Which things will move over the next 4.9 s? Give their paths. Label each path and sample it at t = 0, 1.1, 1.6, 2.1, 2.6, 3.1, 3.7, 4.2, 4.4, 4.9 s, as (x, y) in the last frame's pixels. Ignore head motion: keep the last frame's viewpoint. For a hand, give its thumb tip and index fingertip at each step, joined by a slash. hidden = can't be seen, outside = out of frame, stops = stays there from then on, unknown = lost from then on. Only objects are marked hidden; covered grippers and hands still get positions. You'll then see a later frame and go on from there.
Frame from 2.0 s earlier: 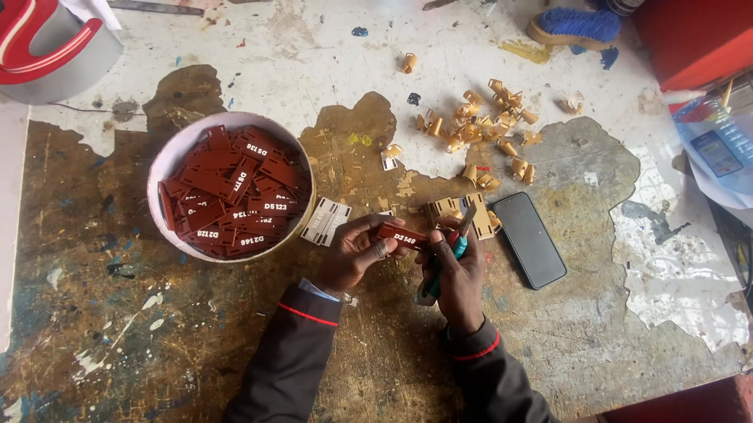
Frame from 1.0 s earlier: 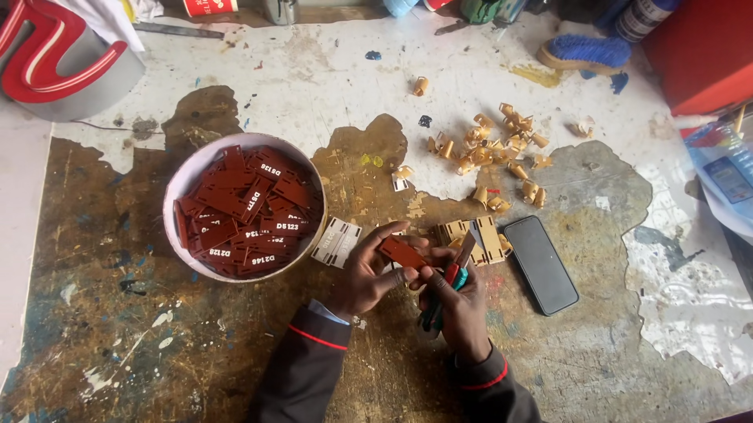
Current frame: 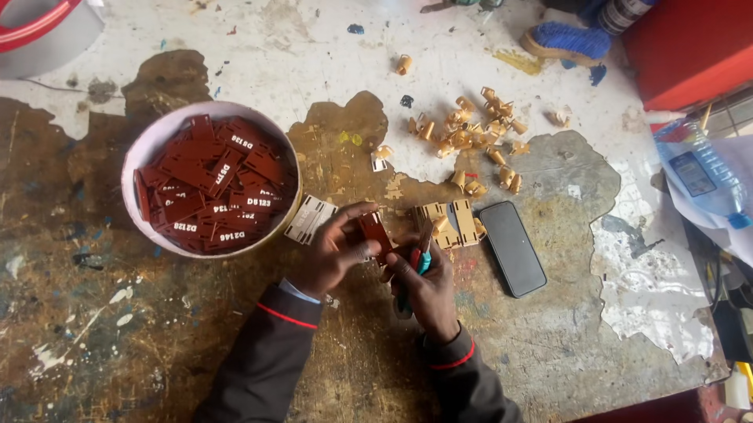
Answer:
dark red tag marked D2 149: (375, 236) (371, 237) (369, 225) (361, 227) (374, 231) (372, 225) (390, 229) (393, 222) (393, 224) (385, 223)
teal and red utility knife: (418, 266) (418, 258) (410, 263) (384, 278) (430, 255) (420, 254) (445, 248) (450, 247) (445, 248) (435, 248)
left hand: (379, 246)/(374, 201) (357, 210)/(353, 195) (354, 209)/(349, 198) (360, 219)/(358, 195) (371, 232)/(368, 203) (366, 226)/(349, 202) (362, 225)/(362, 213) (367, 228)/(364, 214) (369, 228)/(367, 213) (364, 215)/(359, 213)
right hand: (388, 258)/(396, 243) (388, 254)/(396, 234) (384, 248)/(390, 238) (362, 274)/(365, 253) (411, 230)/(415, 223) (394, 244)/(397, 229) (424, 229)/(432, 219) (427, 227)/(436, 218) (419, 230)/(430, 222) (408, 231)/(419, 222)

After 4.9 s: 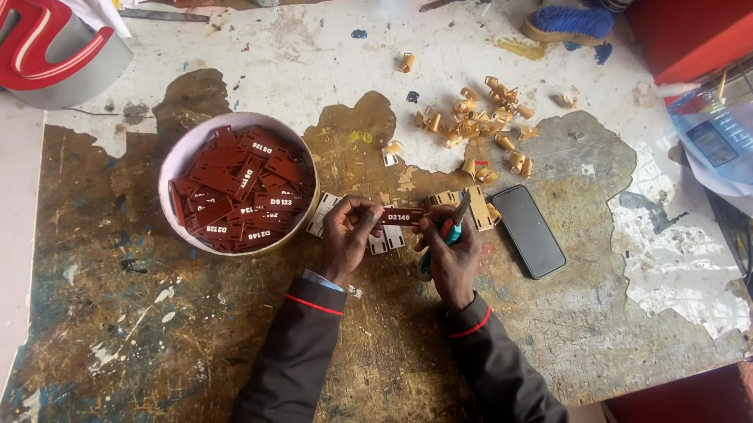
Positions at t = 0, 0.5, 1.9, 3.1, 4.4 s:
dark red tag marked D2 149: (399, 216) (399, 217) (373, 205) (228, 168) (228, 168)
teal and red utility knife: (448, 235) (445, 235) (435, 242) (428, 240) (416, 251)
left hand: (379, 209)/(374, 208) (377, 208)/(374, 210) (352, 202)/(350, 205) (392, 239)/(395, 202) (402, 244)/(389, 194)
right hand: (421, 220)/(431, 211) (417, 221)/(426, 210) (422, 219)/(419, 215) (413, 219)/(412, 214) (393, 226)/(400, 230)

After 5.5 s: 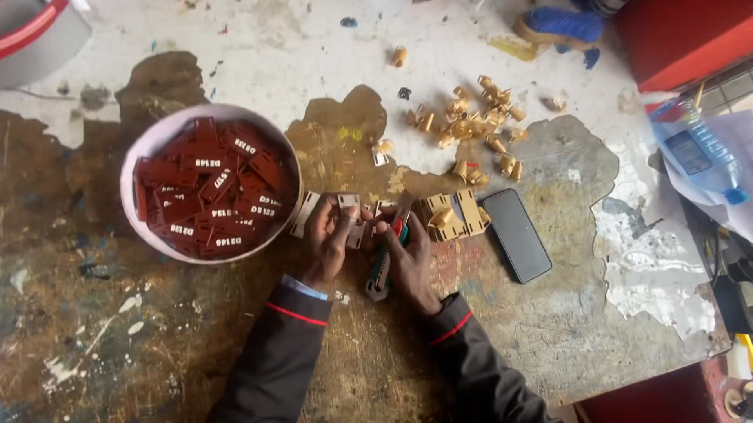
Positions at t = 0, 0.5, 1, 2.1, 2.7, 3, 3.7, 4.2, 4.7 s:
teal and red utility knife: (387, 250) (388, 262) (384, 271) (382, 276) (384, 279) (391, 281) stops
left hand: (355, 205)/(359, 207) (363, 212)/(359, 227) (376, 214)/(369, 220) (360, 215)/(358, 215) (350, 218)/(355, 213) (358, 218)/(361, 221) (358, 215)/(364, 214) stops
right hand: (378, 223)/(380, 211) (399, 216)/(386, 231) (381, 215)/(377, 240) (378, 224)/(365, 231) (372, 229)/(360, 238) (368, 229)/(367, 246) (368, 227)/(365, 244) (369, 229)/(360, 238) (369, 228)/(360, 239)

